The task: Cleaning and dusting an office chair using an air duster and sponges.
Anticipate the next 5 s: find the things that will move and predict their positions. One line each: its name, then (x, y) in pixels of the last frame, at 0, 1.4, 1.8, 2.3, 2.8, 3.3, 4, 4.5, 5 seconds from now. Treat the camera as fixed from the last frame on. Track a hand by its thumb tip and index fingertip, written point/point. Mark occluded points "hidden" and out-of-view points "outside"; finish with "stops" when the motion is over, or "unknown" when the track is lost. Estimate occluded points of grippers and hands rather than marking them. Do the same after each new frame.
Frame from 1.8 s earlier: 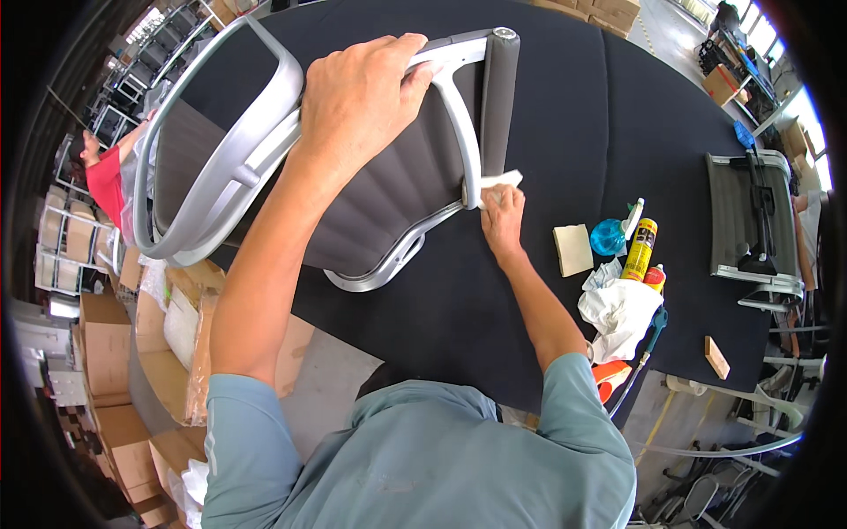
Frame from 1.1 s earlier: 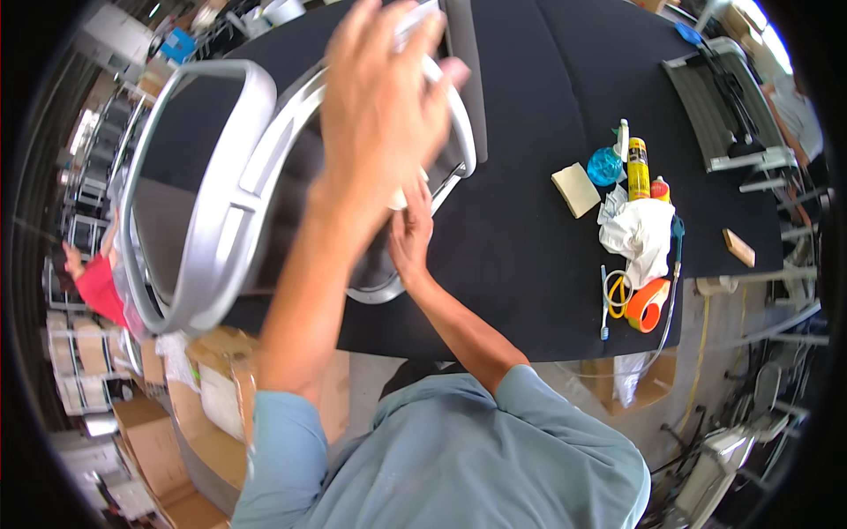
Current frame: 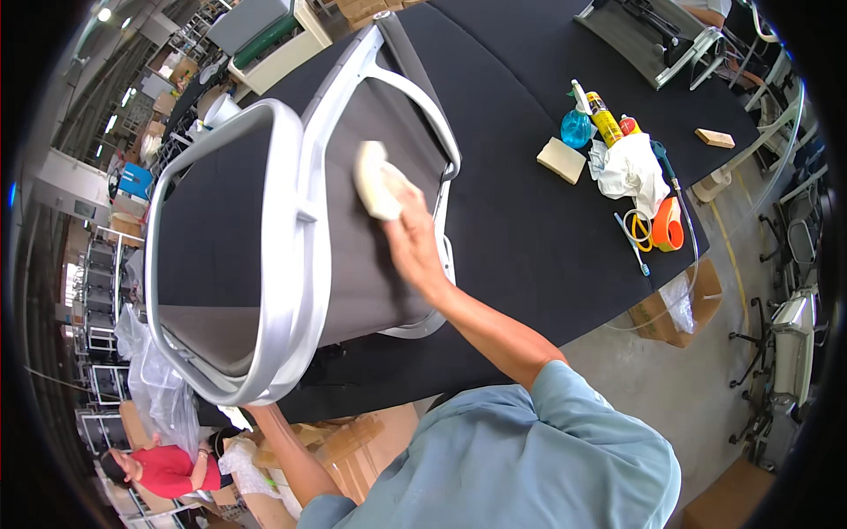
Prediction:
gray office chair with silver frame: (331, 225) (323, 232) (315, 229) (322, 227) (318, 260) (308, 308) (310, 299) (310, 299) (305, 291)
cream square sponge: (379, 181) (347, 220) (354, 212) (404, 238) (404, 241) (359, 244) (428, 244) (427, 252) (433, 258)
left hand: (206, 386)/(210, 362) (204, 388)/(231, 356) (205, 393)/(232, 363) (211, 380)/(242, 357) (260, 408)/(293, 393) (396, 377)/(390, 384) stops
right hand: (385, 209)/(381, 177) (344, 252)/(340, 205) (362, 245)/(357, 201) (404, 260)/(401, 232) (406, 279)/(406, 230) (372, 290)/(362, 231) (429, 269)/(422, 237) (431, 282)/(421, 247) (434, 273)/(431, 251)

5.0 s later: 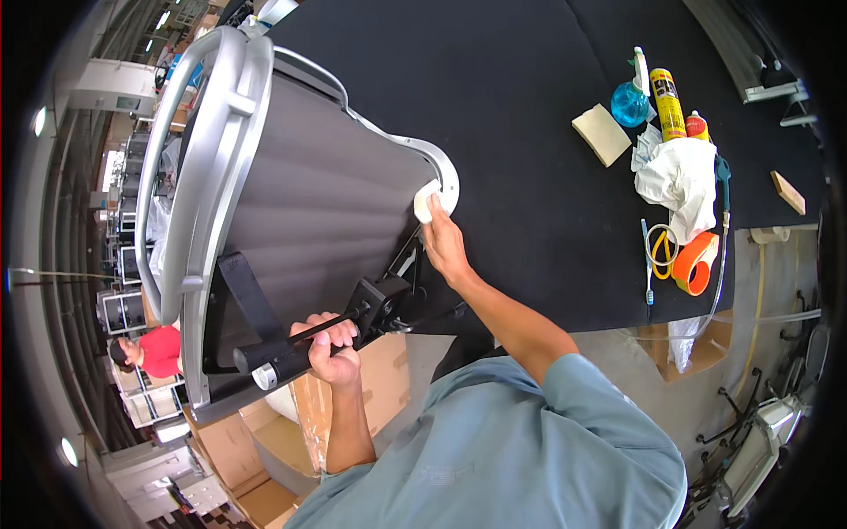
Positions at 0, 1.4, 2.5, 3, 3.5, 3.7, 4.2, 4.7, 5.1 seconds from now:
gray office chair with silver frame: (285, 218) (307, 230) (301, 222) (297, 229) (304, 233) (302, 233) (292, 215) (301, 214) (303, 219)
cream square sponge: (427, 201) (445, 202) (420, 158) (341, 212) (449, 202) (463, 160) (326, 238) (357, 229) (367, 221)
left hand: (319, 330)/(318, 334) (340, 323)/(338, 330) (334, 316)/(339, 320) (347, 305)/(342, 312) (344, 312)/(341, 320) (341, 312)/(339, 321) (345, 312)/(345, 322) stops
right hand: (424, 217)/(428, 194) (454, 214)/(439, 206) (414, 177)/(411, 154) (360, 230)/(318, 226) (458, 214)/(437, 205) (473, 172)/(465, 152) (342, 258)/(302, 252) (377, 239)/(345, 241) (383, 229)/(353, 230)

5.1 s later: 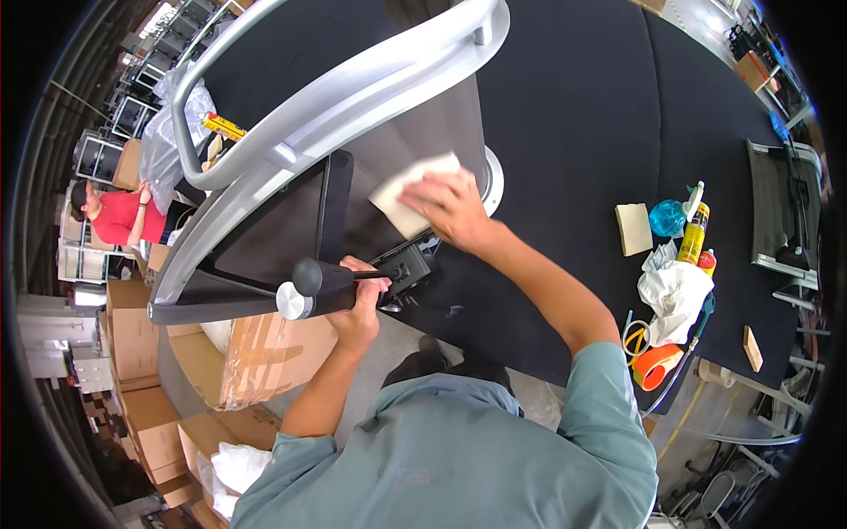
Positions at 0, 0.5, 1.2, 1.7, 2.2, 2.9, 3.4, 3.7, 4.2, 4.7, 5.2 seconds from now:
gray office chair with silver frame: (357, 159) (356, 159) (337, 164) (349, 173) (356, 158) stops
cream square sponge: (414, 193) (508, 207) (435, 122) (432, 228) (579, 145) (562, 301) (568, 287) stops
yellow foam cleaner spray can: (693, 233) (693, 233) (693, 233) (693, 233) (693, 233) (693, 233) (693, 233) (687, 229) (761, 258) (598, 362) (554, 392)
left hand: (372, 271)/(369, 278) (373, 277)/(370, 282) (361, 272)/(352, 274) (374, 272)/(367, 276) (340, 355)/(333, 337) (316, 287)/(311, 269) (361, 328)/(355, 319) (392, 346)/(392, 341) (446, 341)/(446, 332) (532, 391)/(560, 353) (482, 368)/(522, 393)
right hand: (428, 208)/(405, 195) (510, 222)/(514, 200) (438, 154)/(448, 104) (436, 223)/(435, 226) (564, 164)/(590, 143) (571, 299)/(592, 293) (681, 248)/(698, 242) (663, 249)/(695, 239) (733, 247)/(751, 250) (635, 346)/(632, 335) (599, 389)/(666, 331)

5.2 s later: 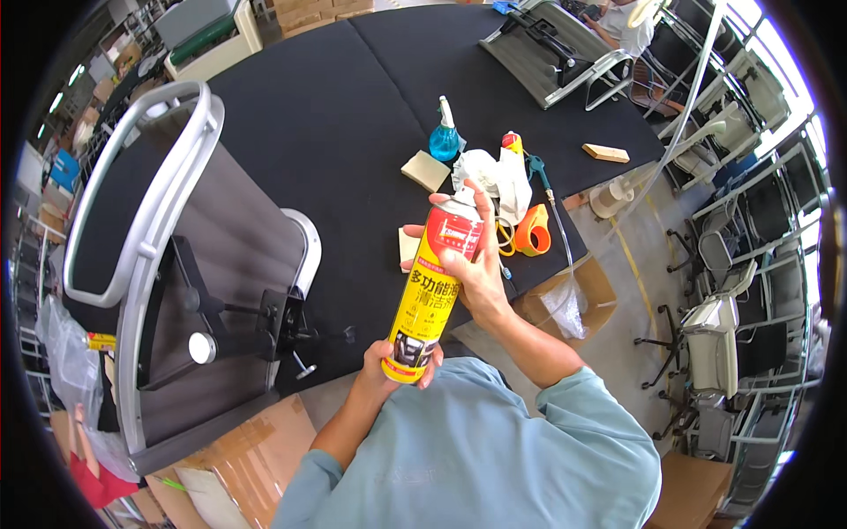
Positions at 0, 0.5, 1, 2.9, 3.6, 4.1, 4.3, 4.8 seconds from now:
cream square sponge: (409, 247) (409, 247) (435, 251) (402, 260) (444, 245) (446, 254) (457, 245) (450, 249)
beige square sponge: (426, 171) (426, 171) (426, 171) (434, 173) (468, 227) (502, 236) (490, 224) (508, 242)
yellow foam cleaner spray can: (431, 288) (518, 257) (490, 275) (487, 136) stops
left hand: (385, 333)/(439, 328) (407, 271)/(389, 262) (426, 272)/(411, 265) (398, 277)/(386, 281) (434, 252)/(425, 253) (435, 264)/(428, 265) (440, 252)/(442, 255) (435, 254)/(436, 256)
right hand: (446, 249)/(464, 182) (515, 245)/(530, 205) (469, 273)/(458, 242) (448, 185)/(435, 164) (488, 243)/(466, 225) (511, 235)/(507, 220) (502, 244)/(492, 217) (516, 253)/(512, 231)

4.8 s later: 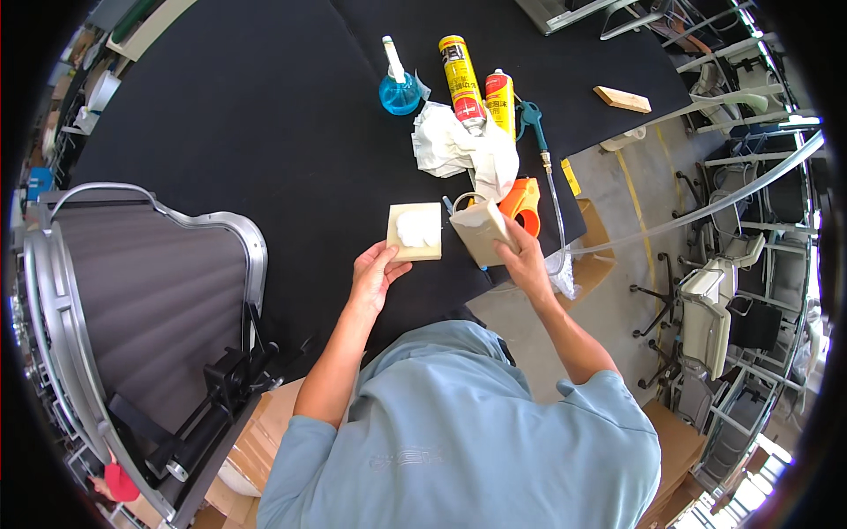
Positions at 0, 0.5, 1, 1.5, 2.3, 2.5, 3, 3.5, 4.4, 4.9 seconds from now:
gray office chair with silver frame: (146, 324) (146, 324) (146, 324) (146, 324) (162, 334) (153, 345) (154, 338) (153, 331) (165, 338) (166, 346)
cream square sponge: (414, 231) (400, 231) (397, 259) stops
beige square sponge: (484, 231) (435, 240) (356, 342) (306, 429) (249, 408) (205, 396) (205, 390) (153, 377) (218, 448) (247, 405)
left hand: (394, 244)/(398, 240) (437, 269)/(441, 261) (374, 376)/(376, 358) (193, 511)/(169, 482) (177, 512)/(169, 511) (174, 519)/(153, 505) (175, 515)/(156, 505) (181, 514)/(163, 505) (180, 518)/(161, 504) (181, 523)/(162, 507)
right hand: (493, 248)/(490, 217) (453, 249)/(447, 219) (388, 334)/(381, 312) (320, 420)/(312, 404) (252, 408)/(248, 389) (216, 397)/(195, 395) (215, 391)/(195, 389) (167, 386)/(140, 382) (237, 458)/(209, 453) (253, 413)/(238, 399)

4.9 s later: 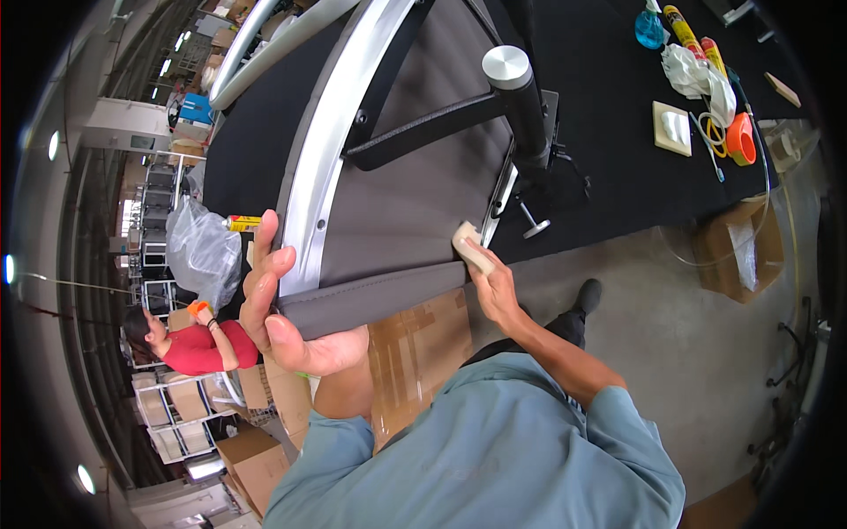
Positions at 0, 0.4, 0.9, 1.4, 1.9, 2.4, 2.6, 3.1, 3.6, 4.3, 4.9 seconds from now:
gray office chair with silver frame: (404, 139) (403, 135) (403, 127) (408, 119) (403, 135) (397, 137) (397, 142) (389, 144) (387, 144) (396, 135) (421, 110)
beige square sponge: (472, 247) (475, 214) (455, 157) (435, 67) (478, 210) (409, 191) (473, 250) (478, 251) (430, 263) (492, 180) (389, 252)
left hand: (266, 324)/(263, 262) (259, 313)/(261, 252) (268, 317)/(274, 264) (275, 313)/(280, 260) (261, 320)/(266, 261) (255, 316)/(258, 260) (257, 321)/(257, 259) (247, 318)/(255, 262) (241, 330)/(239, 273) (256, 316)/(262, 260) (277, 296)/(286, 240)
right hand: (466, 271)/(458, 242) (470, 238)/(470, 209) (445, 176)/(453, 137) (414, 97)/(429, 41) (466, 229)/(468, 214) (413, 233)/(397, 181) (471, 264)/(458, 244) (478, 264)/(471, 250) (437, 282)/(418, 257) (483, 185)/(481, 198) (396, 304)/(366, 260)

